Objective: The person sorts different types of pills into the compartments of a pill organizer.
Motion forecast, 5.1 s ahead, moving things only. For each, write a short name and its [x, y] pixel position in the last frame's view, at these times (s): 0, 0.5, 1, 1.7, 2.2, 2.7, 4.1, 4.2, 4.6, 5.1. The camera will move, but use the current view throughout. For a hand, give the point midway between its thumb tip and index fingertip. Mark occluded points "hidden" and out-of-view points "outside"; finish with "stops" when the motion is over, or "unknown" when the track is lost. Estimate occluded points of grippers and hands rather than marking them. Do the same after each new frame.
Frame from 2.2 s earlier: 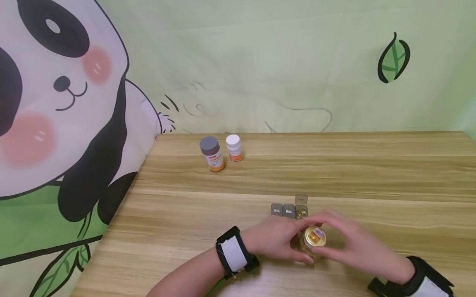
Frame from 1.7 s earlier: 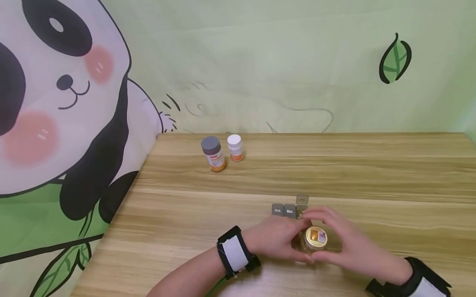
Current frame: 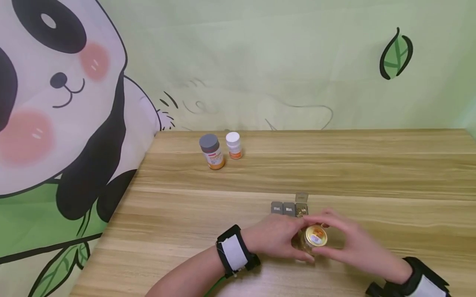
clear pill jar: [311, 243] [311, 243] [311, 242] [312, 243] [312, 242] [313, 242] [358, 187] stops
gold jar lid: [316, 236] [316, 236] [316, 236] [316, 235] [317, 236] [317, 235] [366, 175] stops
left hand: [306, 236] [303, 238] [308, 235] [304, 237] [306, 237] [306, 235] [264, 203] [266, 203] [280, 204] [278, 207]
right hand: [301, 229] [302, 228] [301, 230] [304, 228] [301, 232] [301, 233] [346, 174] [342, 174] [299, 189] [293, 192]

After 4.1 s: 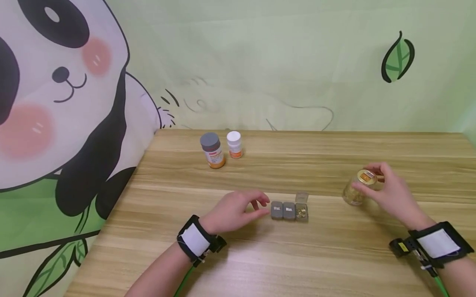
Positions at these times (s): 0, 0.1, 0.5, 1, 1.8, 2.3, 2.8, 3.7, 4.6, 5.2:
left hand: [264, 203] [266, 203] [280, 205] [278, 207] [278, 206] [272, 206] [272, 206] [272, 206] [274, 202] [242, 142]
right hand: [346, 175] [342, 175] [300, 190] [293, 193] [292, 212] [281, 207] [280, 209] [283, 201] [288, 185] [299, 198]

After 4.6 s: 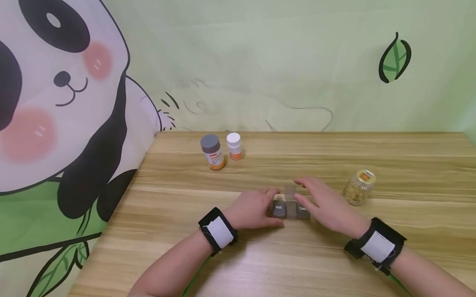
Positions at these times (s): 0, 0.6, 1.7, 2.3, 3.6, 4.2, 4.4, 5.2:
white pill bottle with orange label: [235, 149] [235, 149] [240, 170] [244, 203] [301, 246] [299, 251] stops
white bottle cap: [234, 138] [234, 138] [239, 159] [242, 193] [302, 239] stops
left hand: [275, 202] [242, 143] [240, 161] [245, 195] [297, 237] stops
right hand: [288, 185] [299, 198] unknown

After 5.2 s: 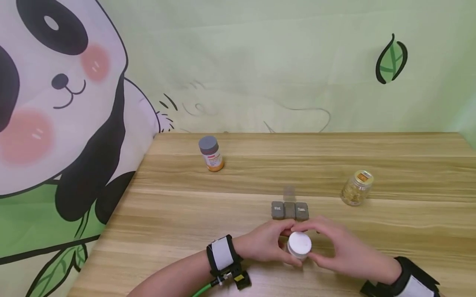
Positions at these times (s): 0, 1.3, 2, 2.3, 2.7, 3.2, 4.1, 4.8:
white bottle cap: [300, 243] [299, 242] [307, 237] [327, 226] [350, 223] [347, 232] stops
left hand: [295, 242] [297, 238] [295, 242] [293, 244] [293, 244] [293, 244] [273, 207] [273, 207]
right hand: [293, 235] [284, 238] [290, 231] [311, 221] [332, 218] [332, 227] [303, 235] [287, 243]

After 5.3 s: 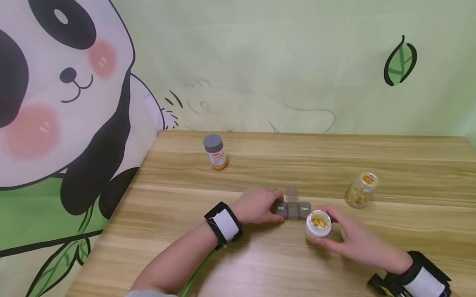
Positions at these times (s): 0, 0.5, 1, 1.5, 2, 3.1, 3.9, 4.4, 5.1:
white pill bottle with orange label: [318, 226] [317, 206] [313, 206] [309, 206] [312, 206] [308, 238] [301, 251] stops
left hand: [277, 207] [277, 207] [276, 207] [276, 207] [277, 207] [276, 207] [276, 207] [271, 203] [300, 244]
right hand: [304, 221] [305, 202] [300, 202] [298, 201] [300, 201] [298, 230] [291, 243] [309, 237] [331, 229]

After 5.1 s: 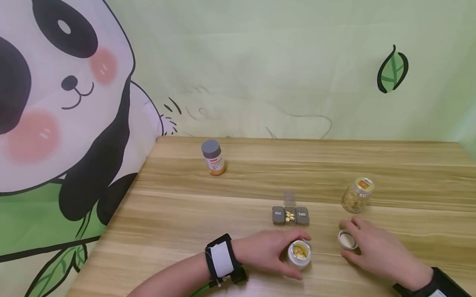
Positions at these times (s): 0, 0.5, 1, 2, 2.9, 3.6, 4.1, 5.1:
white bottle cap: [347, 239] [344, 233] [308, 236] [301, 251] stops
right hand: [329, 233] [325, 226] [300, 230] [290, 244] stops

